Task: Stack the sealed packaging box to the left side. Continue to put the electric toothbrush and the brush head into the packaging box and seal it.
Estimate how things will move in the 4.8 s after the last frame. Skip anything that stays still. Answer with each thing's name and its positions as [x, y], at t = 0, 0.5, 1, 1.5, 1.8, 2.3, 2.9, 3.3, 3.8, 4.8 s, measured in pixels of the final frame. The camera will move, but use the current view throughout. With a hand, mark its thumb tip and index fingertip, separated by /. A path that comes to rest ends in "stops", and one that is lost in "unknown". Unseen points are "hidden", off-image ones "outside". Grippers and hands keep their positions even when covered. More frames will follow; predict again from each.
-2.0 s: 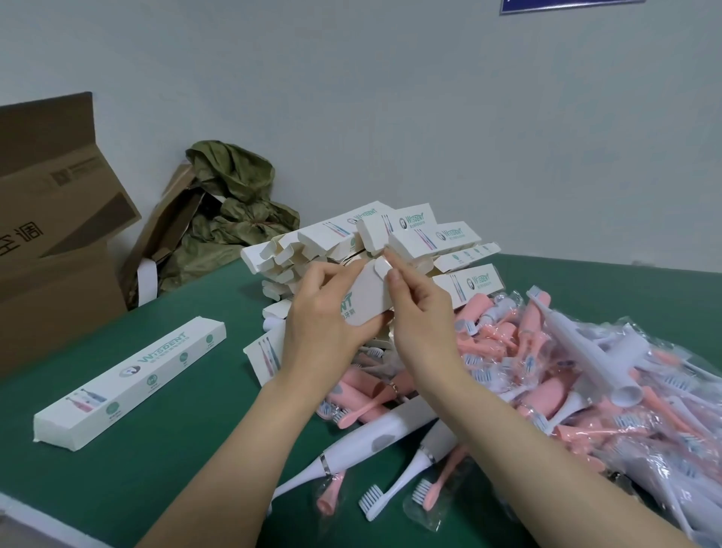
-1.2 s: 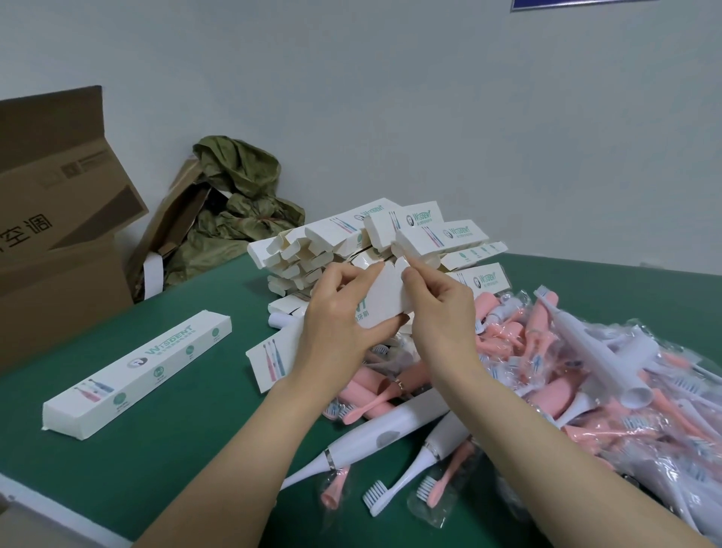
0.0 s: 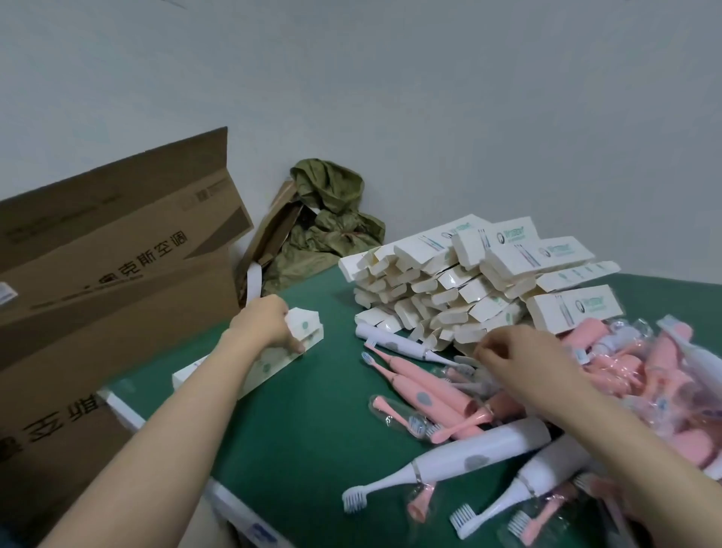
white toothbrush box: [440, 241] [440, 241] [447, 241] [483, 179] [530, 225] [475, 271] [452, 295] [353, 237] [444, 299] [434, 308]
left hand: [304, 349]/[284, 326] [353, 313]/[338, 279] [528, 264]/[495, 239] [488, 173]/[450, 134] [554, 244]/[550, 188] [554, 291]/[533, 202] [505, 301]/[493, 238] [350, 229]/[323, 189] [395, 284]/[339, 238] [472, 272]/[479, 281]
right hand: [481, 339]/[472, 350] [517, 319]/[500, 322] [570, 331]/[555, 326] [568, 292]/[546, 285] [580, 172]/[519, 165] [542, 220]/[511, 197] [512, 255]/[499, 211] [495, 271]/[488, 307] [509, 285]/[506, 287] [501, 281]/[485, 287]

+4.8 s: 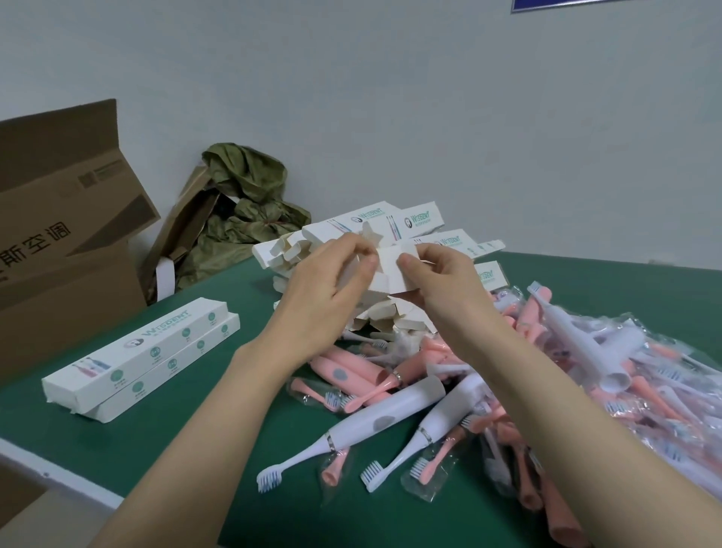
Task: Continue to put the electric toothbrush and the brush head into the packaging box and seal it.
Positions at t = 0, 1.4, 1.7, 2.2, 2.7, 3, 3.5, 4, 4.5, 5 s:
white toothbrush box: [338, 285] [286, 308] [284, 322] [285, 324] [293, 319] [295, 319] [304, 321] [302, 319] [298, 317] [292, 290]
pink electric toothbrush: [355, 363] [406, 271] [473, 204] [409, 241] [358, 281] hidden hidden hidden hidden [336, 268]
wrapped pink brush head: hidden hidden hidden hidden hidden [438, 349] [379, 273] [365, 278] [359, 274] hidden
left hand: [372, 249]/[381, 258] [338, 268]/[325, 237] [360, 279]/[349, 251] [364, 293]/[356, 261] [361, 296]/[354, 252] [362, 296]/[356, 256] [371, 312]/[371, 267] [368, 309]/[363, 252] [365, 309]/[357, 253] [346, 283]/[329, 228]
right hand: [402, 257]/[388, 263] [446, 230]/[431, 248] [541, 181]/[520, 199] [459, 209]/[443, 216] [369, 283]/[360, 279] [428, 352]/[432, 342] [381, 260]/[390, 269] [367, 279]/[360, 287] [357, 275]/[354, 260] [372, 257]/[359, 252]

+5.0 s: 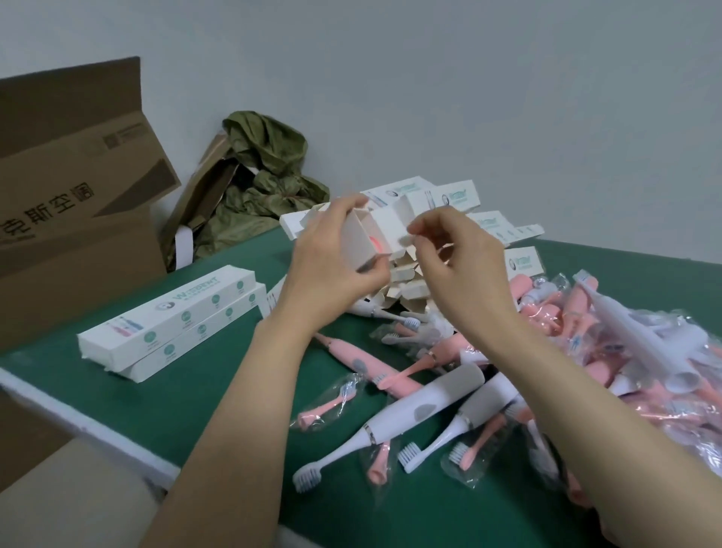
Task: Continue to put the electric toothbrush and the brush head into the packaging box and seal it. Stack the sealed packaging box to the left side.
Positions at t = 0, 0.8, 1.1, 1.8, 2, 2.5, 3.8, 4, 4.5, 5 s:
white toothbrush box: [327, 266] [341, 270] [359, 276] [361, 277] [361, 278] [366, 274] [358, 273] [356, 272] [340, 280] [243, 233]
pink electric toothbrush: [378, 244] [391, 269] [396, 277] hidden hidden hidden hidden hidden hidden hidden
wrapped pink brush head: [327, 406] [391, 261] [417, 252] [410, 244] [402, 245] [395, 253] hidden hidden hidden hidden
left hand: [384, 261]/[369, 201] [387, 278]/[379, 221] [396, 295]/[389, 235] [400, 295]/[393, 231] [399, 291]/[390, 232] [401, 284]/[387, 224] [393, 292]/[377, 237] [392, 289]/[376, 237] [391, 280]/[374, 236] [322, 241]/[304, 166]
right hand: [416, 234]/[402, 228] [386, 267]/[394, 290] [423, 260]/[422, 272] [402, 250]/[403, 242] [405, 237]/[418, 243] [401, 239]/[397, 234] [413, 252]/[406, 255] [396, 251]/[386, 230] [395, 268]/[390, 234] [393, 288]/[386, 303]

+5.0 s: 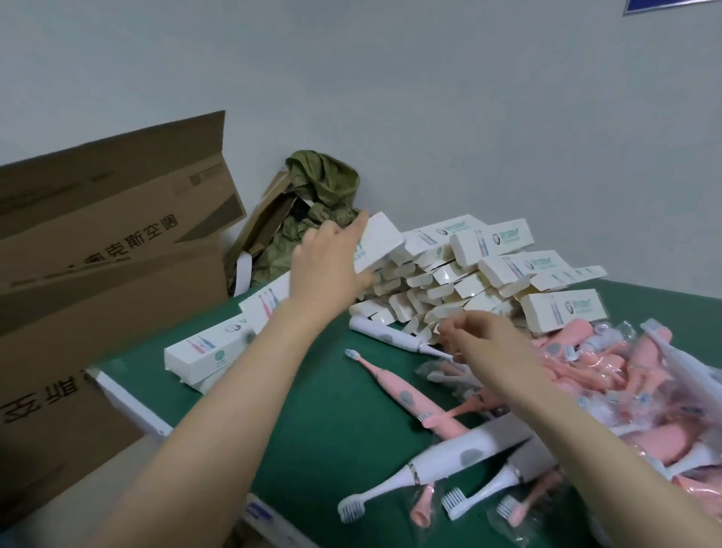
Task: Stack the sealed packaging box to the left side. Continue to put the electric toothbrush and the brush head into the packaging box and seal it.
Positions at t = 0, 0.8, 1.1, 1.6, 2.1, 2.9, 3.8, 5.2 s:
white toothbrush box: [322, 272] [225, 321] [239, 314] stops
white toothbrush box: [492, 241] [492, 241] [492, 241] [493, 229] [518, 206] [458, 260] [440, 287] [424, 302]
left hand: [375, 272]/[362, 203] [271, 330]/[242, 308] [389, 244]/[375, 213] [489, 246]/[466, 228] [442, 254]/[451, 184] [526, 265]/[503, 225] [493, 282]/[463, 235] [522, 293]/[500, 231]
right hand: [442, 321]/[434, 335] [414, 357]/[412, 370] [492, 332]/[484, 338] [536, 337]/[526, 324] [494, 264]/[517, 194] [544, 206]/[494, 213] [486, 256]/[478, 223] [522, 241]/[513, 283]

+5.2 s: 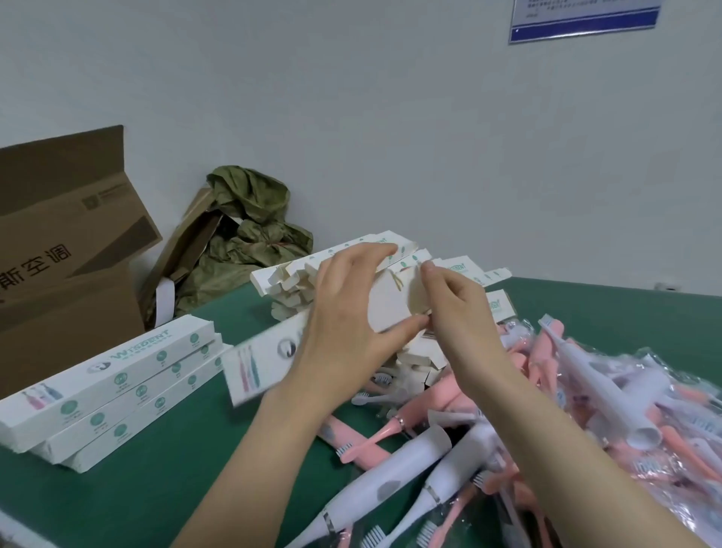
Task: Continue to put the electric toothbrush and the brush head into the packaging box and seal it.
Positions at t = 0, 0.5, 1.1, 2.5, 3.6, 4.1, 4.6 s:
white toothbrush box: [322, 337] [345, 323] [343, 325] [266, 323] [310, 351] [313, 357] [315, 360]
pink electric toothbrush: [347, 441] [347, 441] [347, 441] [387, 284] [406, 292] [387, 330] [392, 332]
left hand: [425, 313]/[398, 251] [389, 283]/[393, 309] [402, 332]/[400, 280] [312, 296]/[291, 258] [386, 328]/[374, 280] [386, 334]/[377, 285] [389, 343]/[383, 294]
right hand: [424, 258]/[420, 301] [425, 264]/[419, 307] [422, 268]/[399, 303] [383, 290]/[375, 306] [408, 276]/[419, 262] [497, 360]/[518, 358] [476, 264]/[461, 269]

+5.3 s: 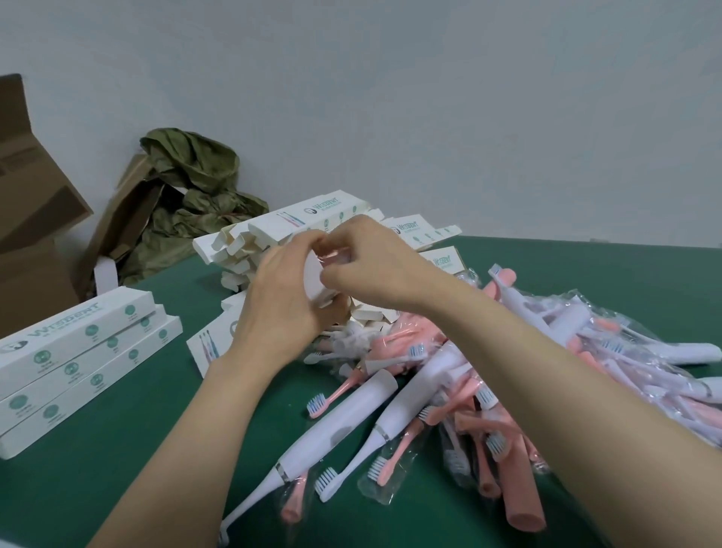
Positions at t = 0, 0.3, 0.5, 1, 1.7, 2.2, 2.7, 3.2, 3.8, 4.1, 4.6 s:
white toothbrush box: [262, 316] [269, 312] [265, 313] [271, 309] [265, 315] [271, 315] [274, 313] [271, 313] [291, 306] [283, 305] [297, 297]
wrapped pink brush head: [331, 260] [341, 249] [329, 257] hidden hidden hidden hidden hidden hidden hidden hidden
wrapped pink brush head: hidden hidden hidden hidden [377, 251] [360, 248] [337, 257] hidden hidden hidden hidden
left hand: [340, 301]/[327, 239] [347, 297]/[328, 230] [342, 294]/[322, 227] [347, 292]/[326, 227] [344, 294]/[322, 234] [352, 297]/[329, 235] [352, 299]/[329, 231] [345, 298]/[326, 234] [362, 293]/[341, 245] [347, 273]/[335, 257] [348, 300]/[331, 252]
right hand: [334, 268]/[315, 273] [342, 244]/[354, 223] [328, 249]/[318, 241] [355, 244]/[336, 245] [374, 220]/[382, 234] [382, 228]/[393, 218] [339, 248]/[341, 254] [345, 277]/[319, 266] [365, 253]/[362, 279] [349, 241]/[335, 283] [355, 259]/[341, 245]

